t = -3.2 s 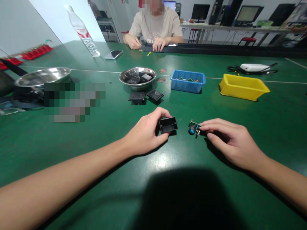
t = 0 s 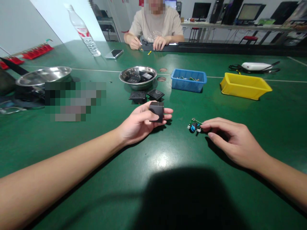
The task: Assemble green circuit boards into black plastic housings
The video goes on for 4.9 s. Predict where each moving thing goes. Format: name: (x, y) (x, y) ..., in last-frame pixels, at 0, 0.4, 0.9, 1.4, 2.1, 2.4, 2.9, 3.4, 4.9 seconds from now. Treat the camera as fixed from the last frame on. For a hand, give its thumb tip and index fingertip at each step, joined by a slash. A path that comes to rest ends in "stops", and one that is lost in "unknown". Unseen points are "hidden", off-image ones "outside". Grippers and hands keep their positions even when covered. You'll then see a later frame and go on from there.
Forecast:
black plastic housing: (157, 112) (150, 113) (149, 116) (162, 112) (162, 122) (154, 117) (161, 117) (163, 114) (172, 130)
left hand: (161, 120)/(162, 107) (160, 100)/(160, 111) (152, 103)/(161, 111) (161, 111)/(166, 104) (172, 117)/(154, 120) (161, 102)/(161, 107) (156, 112)/(165, 104) (174, 122)/(167, 110) (172, 138)/(177, 127)

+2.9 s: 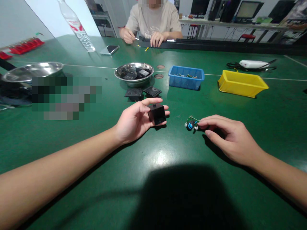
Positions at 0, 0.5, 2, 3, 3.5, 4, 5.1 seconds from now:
black plastic housing: (157, 115) (160, 112) (169, 128) stops
green circuit board: (192, 123) (192, 123) (195, 125) (195, 123) (191, 125) (194, 123) (200, 132)
left hand: (152, 109)/(162, 102) (171, 119)/(164, 107) (169, 136)/(174, 125) stops
right hand: (206, 132)/(197, 128) (206, 132)/(197, 128) (205, 131)/(197, 128) (209, 130)/(202, 126) (205, 134)/(195, 127) (208, 131)/(197, 126) (206, 129)/(203, 126)

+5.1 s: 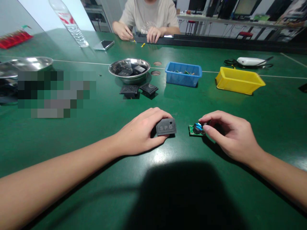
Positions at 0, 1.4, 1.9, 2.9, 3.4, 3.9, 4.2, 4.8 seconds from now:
black plastic housing: (166, 127) (167, 123) (168, 124) (169, 125) (170, 125) (170, 125) (173, 127) (174, 116)
left hand: (165, 134)/(172, 123) (164, 129)/(166, 119) (166, 130)/(165, 120) (168, 131)/(166, 121) (168, 132)/(167, 121) (168, 132)/(167, 121) (167, 133)/(168, 123) (169, 124)/(174, 113)
right hand: (203, 127)/(200, 124) (205, 128)/(200, 126) (202, 133)/(197, 123) (201, 134)/(198, 122) (200, 135)/(198, 124) (199, 135)/(195, 128) (197, 136)/(193, 130) (194, 125)/(191, 119)

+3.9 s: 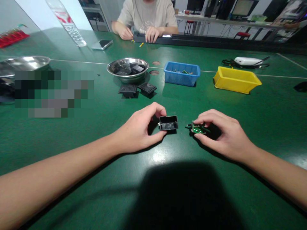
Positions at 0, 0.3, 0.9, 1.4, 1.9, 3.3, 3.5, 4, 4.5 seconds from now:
black plastic housing: (168, 123) (171, 126) (172, 115) (174, 113) (175, 114) stops
green circuit board: (198, 128) (197, 130) (195, 122) (193, 115) (192, 117) (191, 119) (192, 120) (196, 123) (192, 121)
left hand: (166, 130)/(166, 119) (165, 131)/(167, 121) (167, 122)/(172, 112) (167, 120)/(177, 108) (169, 121)/(177, 109) stops
right hand: (197, 134)/(193, 126) (195, 134)/(191, 128) (192, 124)/(189, 117) (193, 122)/(194, 117) (194, 122)/(197, 118) (192, 128)/(191, 117) (192, 130)/(192, 117) (194, 132)/(199, 122) (195, 126)/(196, 120)

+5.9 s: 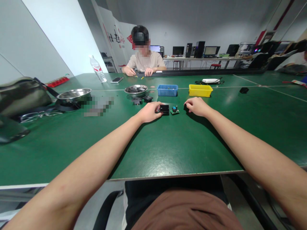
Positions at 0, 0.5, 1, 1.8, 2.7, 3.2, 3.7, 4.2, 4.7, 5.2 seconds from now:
flat black plastic cover: (186, 108) (182, 112) (183, 113) (183, 111) (180, 105) (182, 108) (181, 110) (180, 109) (177, 111) (176, 113)
left hand: (161, 114)/(163, 109) (161, 114)/(164, 108) (161, 114)/(164, 108) (161, 114)/(164, 108) (161, 114)/(164, 109) (161, 114)/(163, 109) (161, 114)/(164, 109) (161, 114)/(163, 109) (164, 113)/(166, 104) (171, 115)/(166, 112)
right hand: (187, 106)/(182, 108) (182, 110)/(179, 110) (180, 118)/(179, 114) (182, 108)/(178, 109) (182, 105)/(179, 103) (185, 107)/(180, 108) (183, 108)/(180, 108) (184, 109)/(181, 109) (182, 113)/(179, 112) (179, 115)/(176, 114)

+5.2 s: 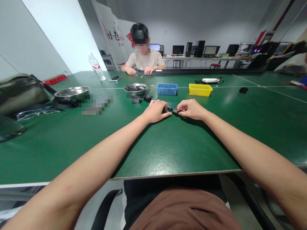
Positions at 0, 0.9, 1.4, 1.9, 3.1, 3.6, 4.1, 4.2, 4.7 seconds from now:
green circuit board: (170, 109) (169, 108) (169, 108) (169, 108) (170, 109) (174, 116) (171, 117) (170, 117) (171, 109)
flat black plastic cover: (176, 112) (176, 111) (175, 112) (174, 112) (177, 108) (184, 108) hidden hidden hidden
left hand: (171, 114)/(166, 111) (168, 113)/(169, 106) (168, 113)/(169, 107) (167, 112)/(169, 107) (168, 113)/(170, 107) (163, 116)/(169, 105) (162, 113)/(162, 107) stops
right hand: (179, 114)/(176, 114) (179, 111)/(179, 113) (177, 114)/(177, 116) (175, 114)/(176, 116) (181, 108)/(181, 109) (185, 109)/(180, 107) (177, 117)/(171, 116) (175, 117)/(169, 115) (171, 109)/(174, 109)

